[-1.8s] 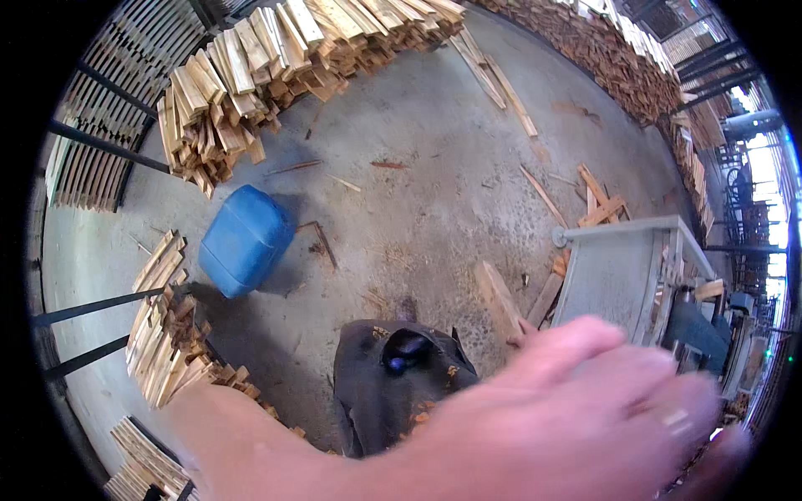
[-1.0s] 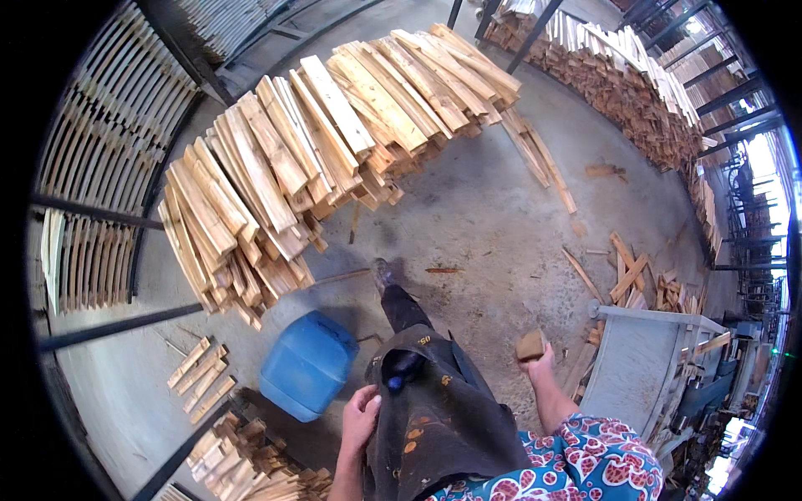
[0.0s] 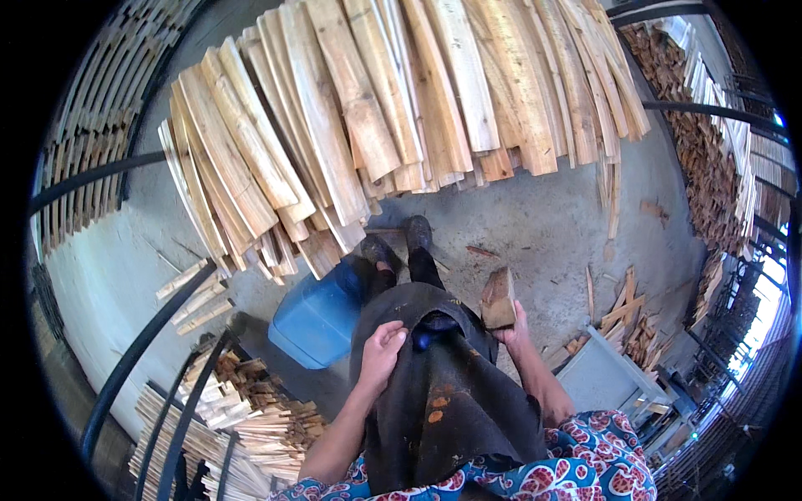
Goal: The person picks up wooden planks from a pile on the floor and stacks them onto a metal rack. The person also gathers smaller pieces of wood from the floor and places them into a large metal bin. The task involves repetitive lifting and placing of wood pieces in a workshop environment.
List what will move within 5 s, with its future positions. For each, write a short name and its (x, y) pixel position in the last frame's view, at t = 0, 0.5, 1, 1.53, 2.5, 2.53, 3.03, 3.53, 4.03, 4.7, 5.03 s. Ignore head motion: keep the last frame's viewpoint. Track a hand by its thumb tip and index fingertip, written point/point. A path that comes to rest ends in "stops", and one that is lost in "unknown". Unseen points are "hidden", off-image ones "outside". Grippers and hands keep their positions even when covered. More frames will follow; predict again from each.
thick wooden block: (499, 298) (364, 276) (351, 286) (389, 291) (435, 417) (413, 397) (360, 379) (375, 426) (310, 386) (317, 380) (316, 394)
left hand: (404, 335)/(402, 325) (390, 353)/(387, 347) (399, 353)/(399, 345) (421, 338)/(421, 332) (496, 324)/(494, 317) (497, 324)/(495, 317) (489, 342)/(484, 337) (433, 383)/(431, 378) (401, 424)/(400, 417) (382, 427)/(379, 422) (376, 435)/(375, 429)
right hand: (515, 299)/(492, 296) (380, 260)/(358, 269) (368, 278)/(347, 281) (398, 289)/(398, 296) (426, 402)/(407, 398) (407, 385)/(389, 380) (348, 377)/(333, 368) (377, 430)/(373, 406) (319, 395)/(315, 373) (327, 388)/(334, 374) (317, 400)/(324, 389)

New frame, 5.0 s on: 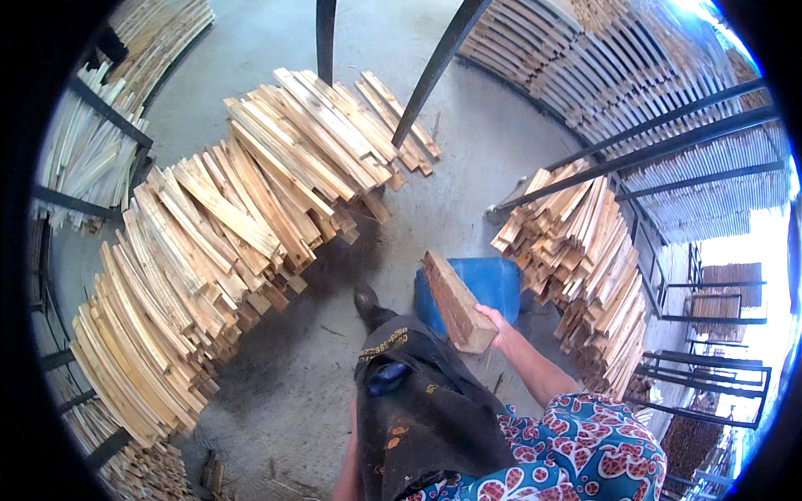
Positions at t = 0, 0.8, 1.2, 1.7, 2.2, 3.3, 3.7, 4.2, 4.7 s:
thick wooden block: (456, 302) (394, 260) (365, 241) (372, 300) (416, 255) (402, 371) (302, 316) (369, 380) (317, 366)
left hand: (374, 395)/(372, 389) (341, 362)/(339, 360) (320, 363)/(324, 362) (306, 362)/(308, 363) (301, 355)/(303, 355) (285, 379)/(287, 374) (275, 401)/(277, 395) (290, 440)/(292, 434) (266, 428)/(268, 420)
right hand: (475, 306)/(460, 310) (411, 261)/(399, 267) (375, 238)/(364, 247) (388, 287)/(370, 289) (429, 255)/(410, 256) (418, 360)/(402, 361) (318, 319)/(306, 321) (374, 371)/(358, 371) (340, 372)/(320, 367)

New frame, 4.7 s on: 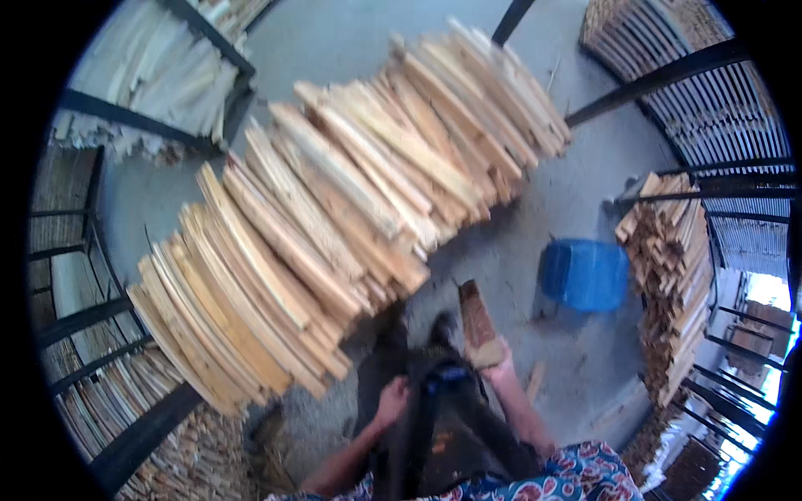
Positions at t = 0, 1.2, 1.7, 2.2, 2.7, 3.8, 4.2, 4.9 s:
thick wooden block: (477, 326) (476, 384) (331, 371) (331, 397) (418, 428) (411, 442) (309, 397) (276, 397)
left hand: (406, 390)/(408, 381) (434, 438)/(431, 430) (380, 447)/(380, 441) (362, 451)/(366, 444) (352, 454)/(357, 449) (285, 452)/(289, 450) (272, 453)/(276, 450) (267, 453)/(271, 451)
right hand: (502, 333)/(481, 327) (496, 378)/(473, 375) (349, 362)/(329, 360) (345, 386)/(326, 384) (435, 433)/(417, 426) (408, 437)/(401, 427) (315, 414)/(317, 401) (276, 405)/(280, 396)

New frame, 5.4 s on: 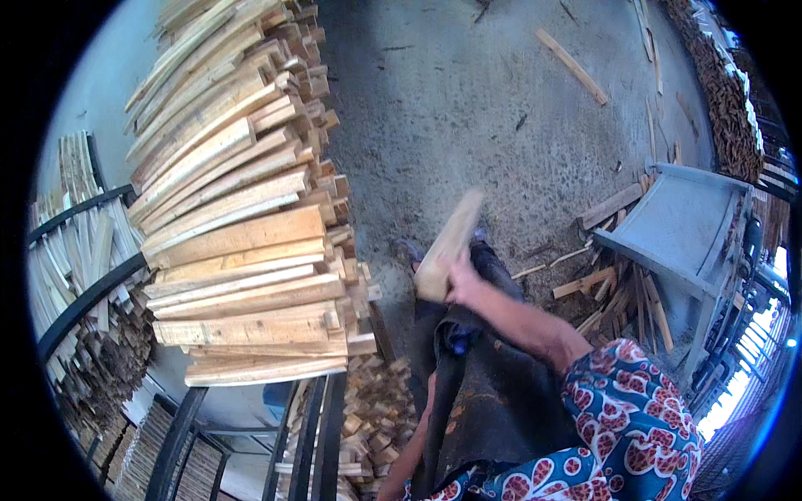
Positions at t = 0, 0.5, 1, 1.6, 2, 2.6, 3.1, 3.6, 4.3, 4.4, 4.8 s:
thick wooden block: (449, 245) (445, 215) (428, 67) (481, 69) (328, 124) (541, 34) (574, 45) (598, 0) outside outside outside
left hand: (458, 363)/(460, 357) (456, 338)/(458, 332) (442, 255)/(441, 252) (392, 137)/(389, 138) (373, 115)/(369, 115) unknown
right hand: (440, 259)/(448, 254) (475, 237)/(455, 230) (418, 65)/(405, 81) (478, 65)/(460, 77) (321, 119)/(335, 135) (553, 41)/(522, 39) (593, 48)/(570, 45) (614, 5)/(596, 0) outside outside outside

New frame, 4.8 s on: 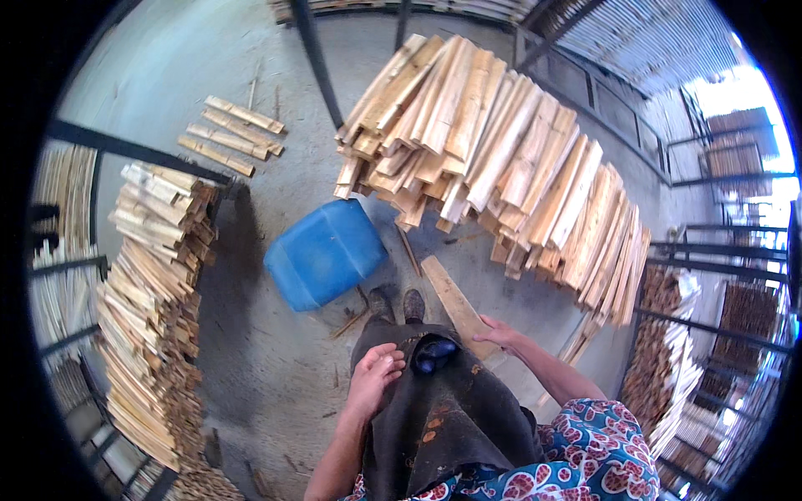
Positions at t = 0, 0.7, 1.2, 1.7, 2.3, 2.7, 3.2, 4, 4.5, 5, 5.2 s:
thick wooden block: (459, 307) (450, 276) (256, 352) (321, 232) (272, 277) (359, 180) (367, 198) (466, 161) (477, 181) (472, 193) (464, 183)
bundle of thin wooden slats: hidden hidden hidden hidden hidden hidden (342, 196) (349, 167) (370, 155) (366, 160) (351, 186)
left hand: (389, 356)/(393, 348) (357, 353)/(355, 348) (402, 346)/(401, 340) (457, 307)/(453, 299) (457, 304)/(454, 294) (467, 295)/(463, 285) (434, 314)/(431, 311) (351, 187)/(339, 183) (370, 183)/(355, 174) (363, 186)/(349, 176) (349, 219)/(338, 212)
right hand: (472, 340)/(473, 318) (482, 294)/(476, 277) (318, 302)/(284, 323) (340, 187)/(324, 216) (309, 222)/(265, 240) (354, 122)/(341, 149) (395, 165)/(370, 167) (512, 149)/(490, 118) (509, 152)/(491, 119) (506, 162)/(492, 129) (503, 157)/(488, 126)

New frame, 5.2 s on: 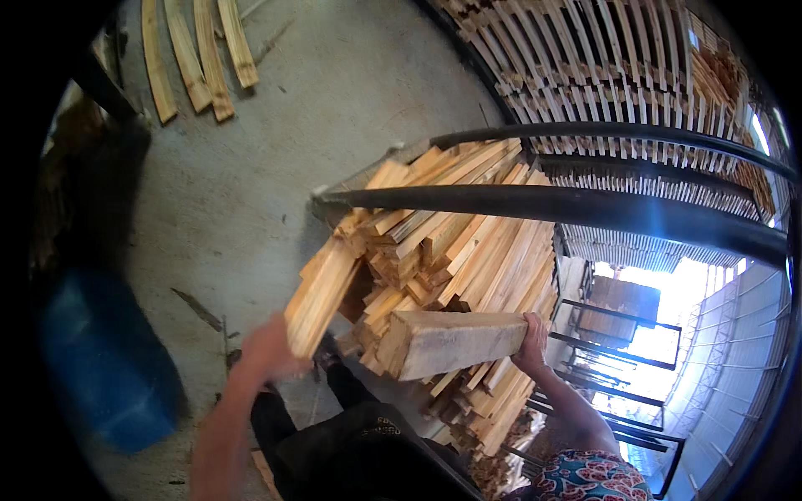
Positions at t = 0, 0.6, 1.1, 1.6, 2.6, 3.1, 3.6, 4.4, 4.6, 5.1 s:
thick wooden block: (454, 343) (432, 322) (452, 340) (454, 348) (494, 360) (474, 362) (455, 350) (486, 371) (382, 433) (277, 386)
bundle of thin wooden slats: (326, 288) (298, 410) outside (501, 208) (462, 184) (462, 184) (462, 184) (462, 184) (462, 184) hidden
single flat wooden slat: hidden hidden hidden hidden (316, 284) (221, 383) (252, 427) outside outside outside
left hand: (312, 351)/(288, 320) outside/(256, 495) outside (452, 330)/(433, 248) (292, 317)/(290, 313) (193, 488)/(183, 474) unknown
right hand: (509, 341)/(525, 312) (504, 336)/(516, 311) (509, 380)/(520, 354) (501, 402)/(513, 376) (506, 415)/(522, 390) (497, 412)/(514, 390) (500, 401)/(510, 375) (562, 411)/(559, 376) (522, 434)/(491, 409) (374, 359)/(312, 373)

